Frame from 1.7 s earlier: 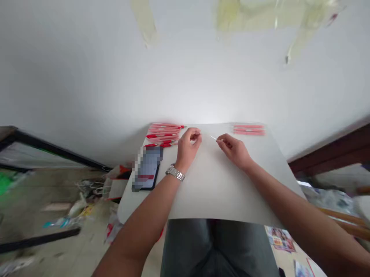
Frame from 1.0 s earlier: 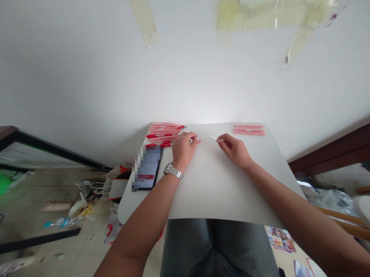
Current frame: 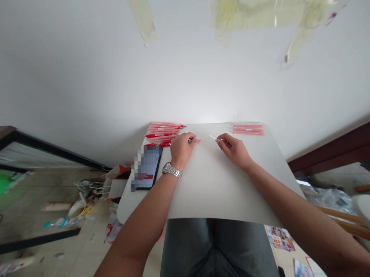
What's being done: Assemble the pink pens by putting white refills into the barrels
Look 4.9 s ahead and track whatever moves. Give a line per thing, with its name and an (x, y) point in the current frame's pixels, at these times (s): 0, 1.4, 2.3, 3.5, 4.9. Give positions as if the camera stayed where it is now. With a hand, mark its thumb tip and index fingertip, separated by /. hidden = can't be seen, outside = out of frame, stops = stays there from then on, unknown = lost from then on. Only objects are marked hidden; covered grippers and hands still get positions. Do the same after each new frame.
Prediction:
white pen refill: (214, 138) (213, 138) (208, 135) (193, 138) (189, 140)
left hand: (196, 139)/(197, 139) (211, 139)/(210, 139) (205, 134)/(203, 133) (195, 132)/(195, 131) (193, 133)/(194, 137)

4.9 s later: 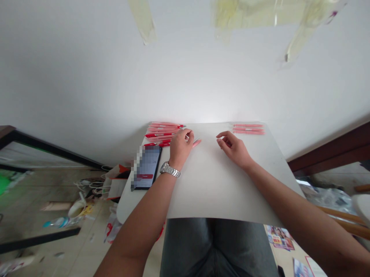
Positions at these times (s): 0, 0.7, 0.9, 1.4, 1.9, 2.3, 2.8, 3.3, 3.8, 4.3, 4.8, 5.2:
pink pen barrel with clip: hidden hidden hidden hidden hidden hidden hidden hidden (216, 144) (213, 138) stops
left hand: (193, 133)/(194, 136) (200, 142)/(199, 135) (199, 142)/(199, 136) (199, 140)/(197, 137) (199, 139)/(197, 137) (199, 138)/(197, 135) (205, 138)/(207, 137) (213, 144)/(213, 142) (212, 143)/(213, 143) (206, 135)/(206, 135) stops
right hand: (218, 140)/(218, 139) (217, 140)/(217, 139) (218, 140)/(217, 139) (218, 141)/(217, 139) (217, 141)/(217, 140) (217, 141)/(217, 139) (217, 144)/(216, 133) (215, 148)/(213, 134) (215, 149)/(212, 135) (217, 142)/(217, 136) (217, 139)/(217, 139) (218, 139)/(218, 139)

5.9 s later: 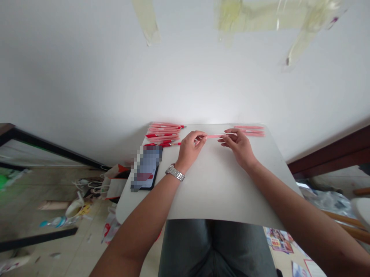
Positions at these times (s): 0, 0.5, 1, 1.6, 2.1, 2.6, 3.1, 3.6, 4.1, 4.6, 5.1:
left hand: (206, 137)/(207, 137) (200, 134)/(202, 135) (196, 132)/(198, 134) (196, 132)/(198, 134) (196, 132)/(199, 134) (196, 133)/(199, 134) (196, 133)/(199, 134) (196, 133)/(199, 134) (204, 136)/(205, 135) (208, 138)/(208, 137) (205, 135)/(205, 132)
right hand: (224, 135)/(226, 133) (226, 134)/(229, 134) (224, 136)/(228, 137) (223, 136)/(229, 137) (224, 136)/(229, 136) (225, 136)/(229, 135) (225, 135)/(228, 135) (225, 135)/(228, 135) (225, 135)/(226, 135) (223, 136)/(224, 136) (218, 140)/(220, 140)

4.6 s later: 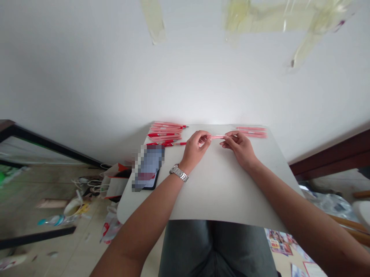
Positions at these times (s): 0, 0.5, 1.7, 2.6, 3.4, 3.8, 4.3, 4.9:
pink pen barrel with clip: (218, 138) (215, 137) (214, 144) stops
left hand: (211, 138)/(211, 137) (209, 135)/(208, 133) (210, 137)/(210, 135) (197, 132)/(200, 133) (191, 131)/(194, 133) stops
right hand: (226, 137)/(227, 137) (221, 141)/(223, 140) (219, 148)/(220, 151) (220, 146)/(223, 150) (226, 141)/(228, 145) (226, 138)/(226, 145) (225, 139)/(225, 146) (219, 143)/(222, 145)

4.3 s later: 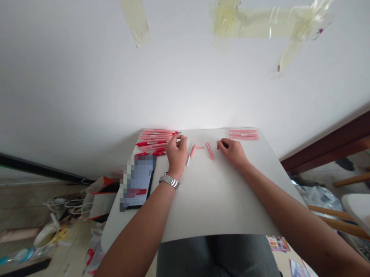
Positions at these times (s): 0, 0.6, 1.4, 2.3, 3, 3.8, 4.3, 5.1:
pink pen barrel with clip: (210, 151) (210, 151) (209, 150) (210, 151) (214, 145) (214, 145) (214, 144) (215, 141)
left hand: (184, 138)/(187, 140) (184, 138)/(187, 140) (189, 139)/(190, 139) (194, 142)/(195, 140) (194, 142)/(195, 141) (195, 143)/(195, 143) (193, 143)/(194, 144) (194, 138)/(195, 137)
right hand: (219, 143)/(220, 150) (214, 148)/(217, 150) (210, 150)/(215, 152) (213, 152)/(218, 153) (216, 149)/(220, 149) (216, 149)/(220, 149) (216, 149)/(220, 148) (217, 145)/(221, 145)

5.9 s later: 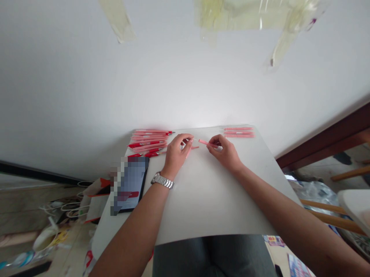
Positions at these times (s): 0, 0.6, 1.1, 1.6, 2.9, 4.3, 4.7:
pink pen barrel with clip: (206, 143) (204, 144) (207, 140) (213, 137) (213, 138) (211, 138) (209, 139)
small pink pen plunger: (195, 148) (195, 148) (195, 148) (196, 146) (193, 142) (191, 139) (190, 138)
right hand: (209, 147)/(212, 145) (208, 148)/(210, 146) (209, 143)/(211, 142) (214, 138)/(215, 138) (210, 141)/(213, 141) stops

